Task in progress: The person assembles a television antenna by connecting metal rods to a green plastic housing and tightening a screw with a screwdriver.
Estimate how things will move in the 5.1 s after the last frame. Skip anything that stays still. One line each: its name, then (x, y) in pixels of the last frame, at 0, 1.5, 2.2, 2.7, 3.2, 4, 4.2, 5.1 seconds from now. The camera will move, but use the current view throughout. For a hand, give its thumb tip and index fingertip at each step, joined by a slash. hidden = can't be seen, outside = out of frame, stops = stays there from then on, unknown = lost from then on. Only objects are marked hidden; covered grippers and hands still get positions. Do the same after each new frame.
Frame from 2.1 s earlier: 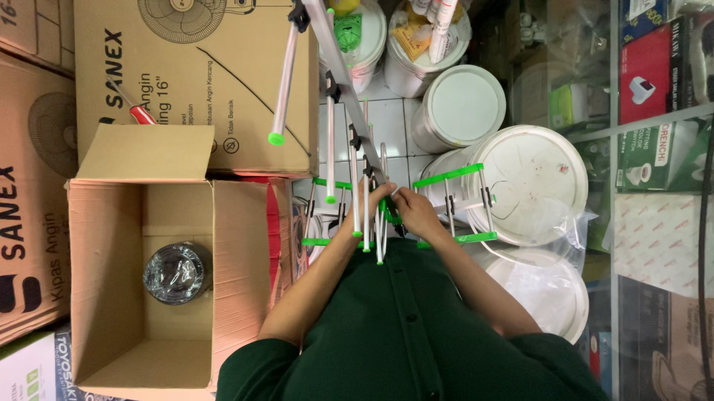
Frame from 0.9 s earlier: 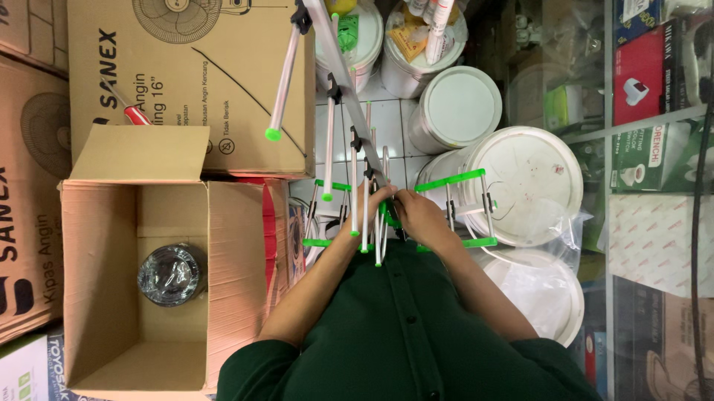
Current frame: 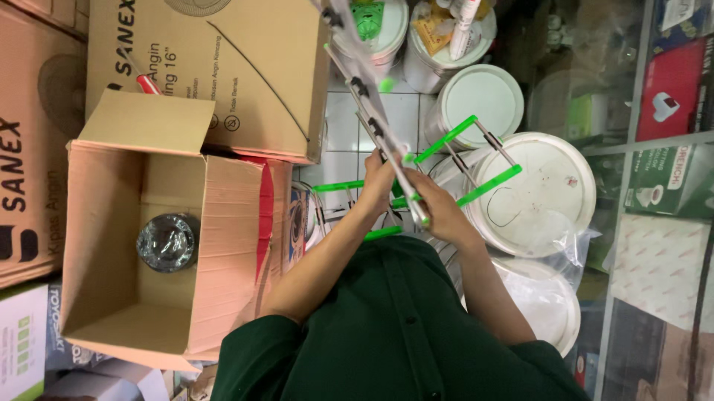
silver TV antenna with green plastic parts: (393, 156) (381, 178) (353, 195) (354, 196) (358, 194) (359, 203) stops
left hand: (400, 152)/(401, 149) (365, 169)/(407, 165) (334, 183)/(384, 184) (300, 202)/(337, 194) (277, 211)/(317, 196) (265, 206)/(297, 194) (272, 204)/(295, 213) (275, 202)/(296, 214)
right hand: (416, 208)/(405, 170) (468, 192)/(457, 182) (370, 265)/(363, 255) (364, 264)/(360, 245) (399, 251)/(397, 233) (445, 177)/(421, 177) (444, 181)/(423, 184) (453, 172)/(425, 154)

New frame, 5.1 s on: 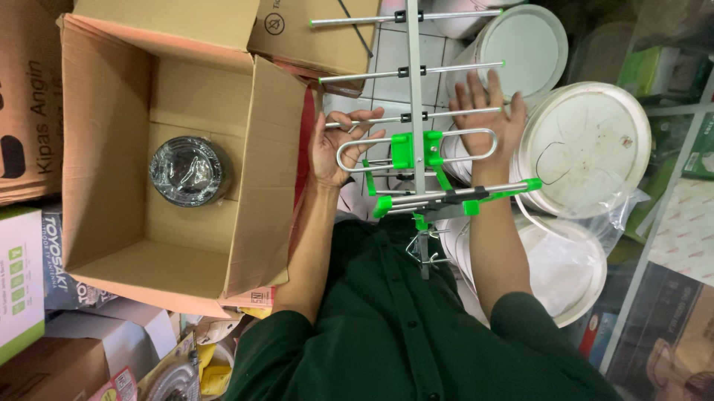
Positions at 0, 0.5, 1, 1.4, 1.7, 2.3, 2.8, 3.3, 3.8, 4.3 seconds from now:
silver TV antenna with green plastic parts: (417, 127) (418, 132) (423, 133) (427, 127) (434, 123) (493, 88) (520, 64) (517, 66) (511, 66) (505, 59)
left hand: (321, 113)/(347, 127) (330, 103)/(327, 81) (346, 116)/(324, 78) (341, 105)/(321, 71) (326, 83)/(350, 77) (401, 44)/(424, 41) (426, 14)/(445, 10) (423, 8)/(452, 6) (417, 8)/(445, 9) outside/(450, 0)
right hand: (518, 95)/(489, 71) (516, 86)/(510, 54) (509, 82)/(516, 56) (531, 75)/(523, 44) (551, 68)/(537, 33) (597, 50)/(564, 47) (654, 35)/(622, 14) (640, 22)/(591, 24) (632, 24)/(598, 25) (623, 26)/(602, 23)

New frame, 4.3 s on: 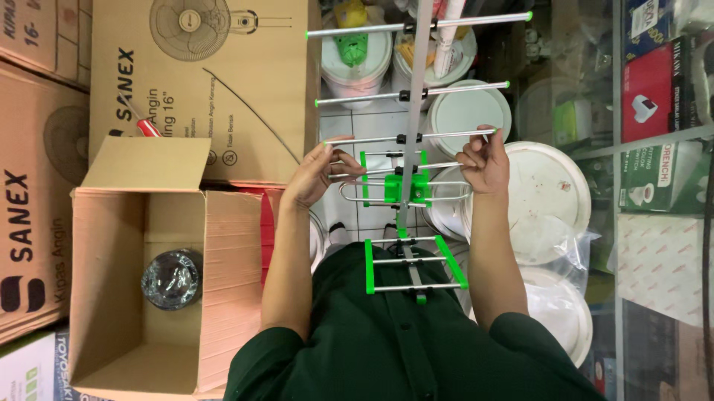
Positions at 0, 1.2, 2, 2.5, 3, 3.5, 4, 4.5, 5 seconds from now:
silver TV antenna with green plastic parts: (407, 173) (392, 155) (402, 149) (381, 155) (389, 168) (381, 158) (378, 154) (382, 166) (382, 171)
left hand: (326, 146)/(348, 141) (402, 143)/(393, 146) (397, 135)/(375, 106) (382, 114)/(386, 114) (378, 114)/(385, 117) (370, 100)/(377, 107) (376, 66)/(376, 86) (351, 57)/(359, 78) (345, 60)/(354, 79)
right hand: (502, 130)/(484, 130) (446, 125)/(449, 111) (389, 138)/(398, 139) (427, 142)/(435, 130) (414, 117)/(476, 96) (410, 145)/(449, 119) (403, 192)/(399, 179) (432, 186)/(406, 189) (407, 213)/(401, 201)

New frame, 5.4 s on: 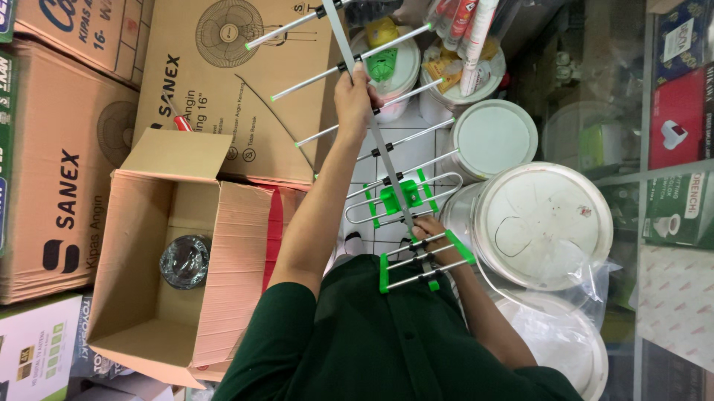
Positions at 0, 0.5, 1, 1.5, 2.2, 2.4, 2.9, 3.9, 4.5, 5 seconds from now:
silver TV antenna with green plastic parts: (394, 178) (395, 176) (393, 173) (383, 169) (367, 175) (360, 179) (366, 176) stops
left hand: (357, 65)/(368, 82) (356, 58)/(362, 67) (362, 87)/(355, 96) (349, 110)/(341, 95) (278, 188)/(307, 176) (273, 194)/(307, 184) (281, 185)/(312, 185) (293, 183)/(311, 180) stops
right hand: (414, 229)/(413, 224) (414, 232)/(412, 224) (418, 234)/(416, 218) (407, 227)/(407, 217) (381, 234)/(376, 217) (378, 235)/(374, 219) (381, 234)/(377, 217) (383, 239)/(380, 216) (385, 233)/(386, 225) (382, 235)/(380, 215)

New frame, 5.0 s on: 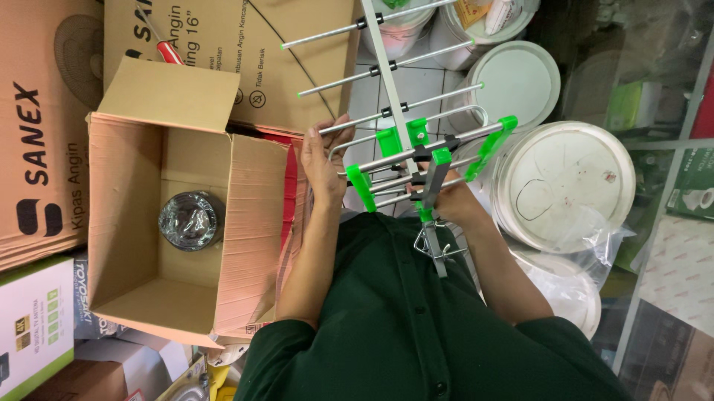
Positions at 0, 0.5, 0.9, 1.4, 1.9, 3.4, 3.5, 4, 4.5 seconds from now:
silver TV antenna with green plastic parts: (399, 120) (414, 114) (422, 108) (416, 108) (380, 100) (349, 99) (350, 101) stops
thin black cable tie: (293, 56) (293, 56) (293, 56) (272, 79) (300, 88) (292, 97) (301, 96) (319, 91) (317, 97)
left hand: (309, 130)/(329, 124) (304, 117)/(303, 112) (321, 91)/(306, 89) (291, 101)/(287, 106) (313, 151)/(305, 146) (331, 186)/(329, 175) (340, 186)/(337, 174) (364, 180)/(361, 170) (348, 182)/(351, 175)
right hand: (411, 193)/(409, 171) (428, 181)/(428, 157) (439, 174)/(443, 149) (430, 171)/(433, 149) (386, 162)/(386, 155) (366, 147)/(363, 138) (377, 150)/(374, 128) (389, 176)/(383, 164) (396, 177)/(388, 166)

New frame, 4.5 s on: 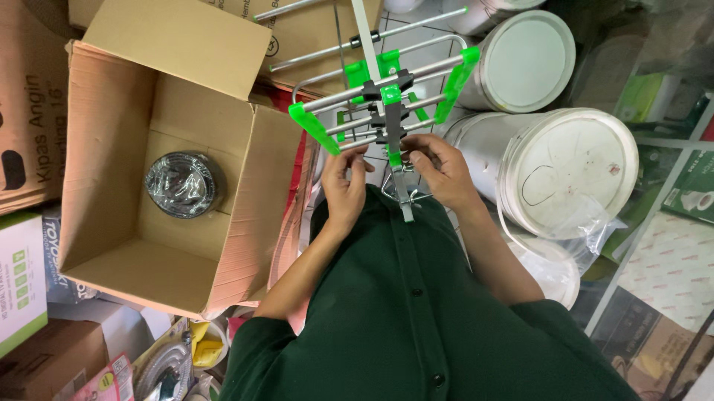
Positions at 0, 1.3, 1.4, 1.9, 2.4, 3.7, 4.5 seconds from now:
silver TV antenna with green plastic parts: (373, 67) (357, 28) stops
screwdriver with stars-and-stripes handle: outside outside outside outside hidden outside (575, 87)
thin black cable tie: (340, 53) (107, 127) (34, 104) outside hidden hidden (201, 123)
left hand: (360, 156)/(364, 149) (222, 200)/(231, 187) (215, 185)/(214, 172) (114, 88)/(64, 28) outside outside (262, 148)/(237, 112)
right hand: (413, 156)/(405, 143) (486, 106)/(480, 98) (424, 129)/(421, 114) (135, 81)/(117, 2) outside outside (575, 118)/(583, 89)

